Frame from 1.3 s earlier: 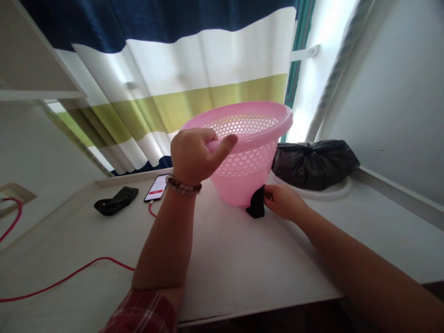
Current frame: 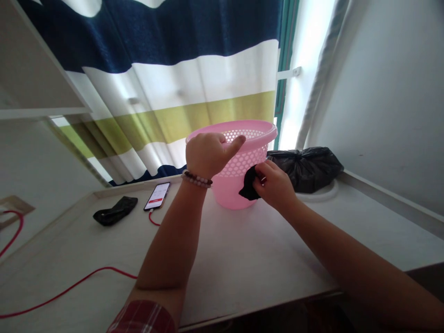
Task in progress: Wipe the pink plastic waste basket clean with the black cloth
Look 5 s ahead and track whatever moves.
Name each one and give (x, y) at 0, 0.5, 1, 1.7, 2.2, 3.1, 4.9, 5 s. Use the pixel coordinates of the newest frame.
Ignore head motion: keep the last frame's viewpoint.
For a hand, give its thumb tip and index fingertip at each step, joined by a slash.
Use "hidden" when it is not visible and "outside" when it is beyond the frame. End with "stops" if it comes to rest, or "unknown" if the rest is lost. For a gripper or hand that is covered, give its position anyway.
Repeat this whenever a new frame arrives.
pink plastic waste basket: (234, 165) (231, 169) (232, 171) (236, 169) (231, 165) (224, 162) (221, 165) (220, 165)
black cloth: (249, 185) (238, 191) (241, 205) (242, 186) (250, 203) (247, 199) (253, 196) (257, 190)
left hand: (244, 138)/(217, 155) (241, 139)/(216, 157) (241, 140)/(218, 157) (240, 139)/(217, 156) (237, 143)/(214, 159) (230, 142)/(202, 155) (232, 148)/(210, 162) (231, 149)/(211, 162)
right hand: (258, 180)/(255, 177) (251, 184)/(247, 182) (249, 203)/(245, 201) (252, 181)/(252, 177) (259, 201)/(256, 199) (254, 197)/(254, 197) (258, 195)/(259, 192) (261, 190)/(263, 185)

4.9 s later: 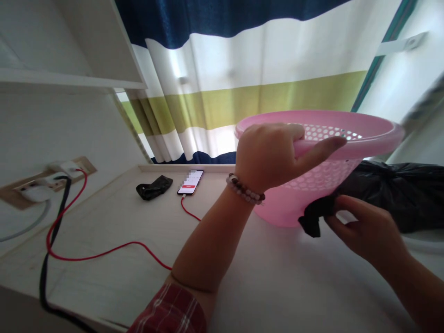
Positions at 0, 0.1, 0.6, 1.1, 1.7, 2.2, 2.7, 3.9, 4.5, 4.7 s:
pink plastic waste basket: (309, 168) (306, 167) (278, 164) (285, 165) (298, 162) (312, 161) (329, 159) (332, 157) stops
black cloth: (316, 215) (327, 209) (299, 228) (312, 215) (322, 205) (295, 225) (314, 209) (298, 214) (297, 216) (319, 205)
left hand: (347, 143)/(288, 159) (342, 145)/(287, 159) (326, 147)/(272, 159) (327, 144)/(280, 156) (331, 139)/(280, 154) (336, 132)/(284, 151) (334, 133)/(287, 150) (334, 137)/(291, 153) (338, 136)/(292, 153) (338, 137)/(292, 153)
right hand: (326, 215)/(329, 212) (335, 211)/(340, 205) (304, 228)/(302, 217) (313, 221)/(312, 211) (332, 208)/(336, 202) (310, 223)/(309, 224) (329, 210)/(329, 210) (318, 214)/(317, 213) (310, 218)/(313, 216) (334, 209)/(335, 206)

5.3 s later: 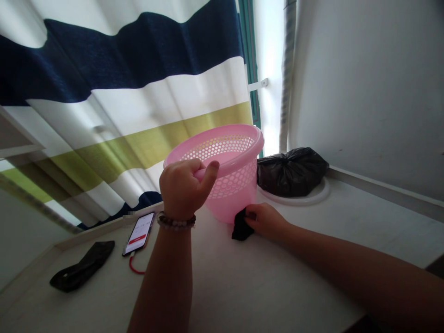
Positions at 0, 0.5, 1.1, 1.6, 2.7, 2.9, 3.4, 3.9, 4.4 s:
pink plastic waste basket: (221, 175) (222, 173) (221, 173) (221, 173) (221, 171) (221, 171) (221, 171) (218, 183) (216, 185)
black cloth: (241, 226) (251, 205) (246, 211) (247, 217) (249, 215) (249, 215) (250, 214) (261, 199) (248, 220)
left hand: (216, 164)/(196, 183) (218, 165)/(198, 183) (219, 166)/(200, 184) (219, 167)/(201, 184) (218, 167)/(199, 184) (218, 167)/(200, 184) (219, 167)/(201, 184) (207, 167)/(185, 187) (204, 168)/(183, 187)
right hand: (248, 219)/(250, 221) (258, 204)/(257, 204) (256, 206)/(255, 210) (257, 214)/(251, 215) (257, 212)/(252, 213) (258, 213)/(252, 214) (260, 214)/(251, 213) (267, 200)/(262, 201) (256, 218)/(254, 216)

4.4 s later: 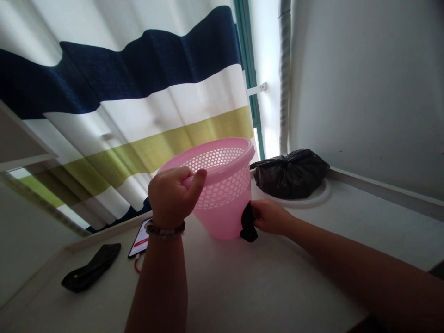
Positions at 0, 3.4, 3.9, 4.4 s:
pink plastic waste basket: (214, 189) (204, 197) stops

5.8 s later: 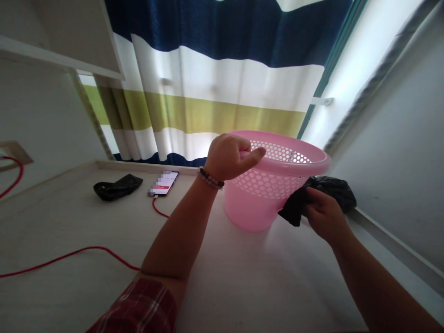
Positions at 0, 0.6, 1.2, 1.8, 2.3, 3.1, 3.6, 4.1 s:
pink plastic waste basket: (264, 181) (284, 186) (285, 185) (282, 182) (284, 183) (284, 183) (286, 184) (282, 184)
black cloth: (293, 207) (273, 234) (272, 227) (281, 223) (308, 198) (286, 211) (283, 221) (282, 226)
left hand: (267, 150)/(235, 158) (290, 151)/(289, 152) (310, 180)/(274, 170) (305, 176)/(272, 170) stops
right hand: (296, 209)/(290, 201) (281, 236)/(271, 229) (283, 224)/(280, 220) (287, 223)/(286, 215) (311, 196)/(311, 191) (298, 211)/(300, 202) (294, 225)/(293, 220) (284, 229)/(284, 224)

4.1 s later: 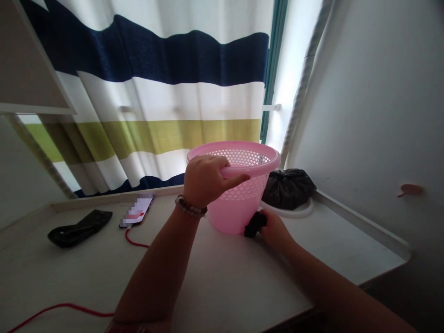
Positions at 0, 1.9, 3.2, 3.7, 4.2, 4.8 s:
black cloth: (255, 224) hidden (250, 214) (251, 212) (247, 232) (246, 220)

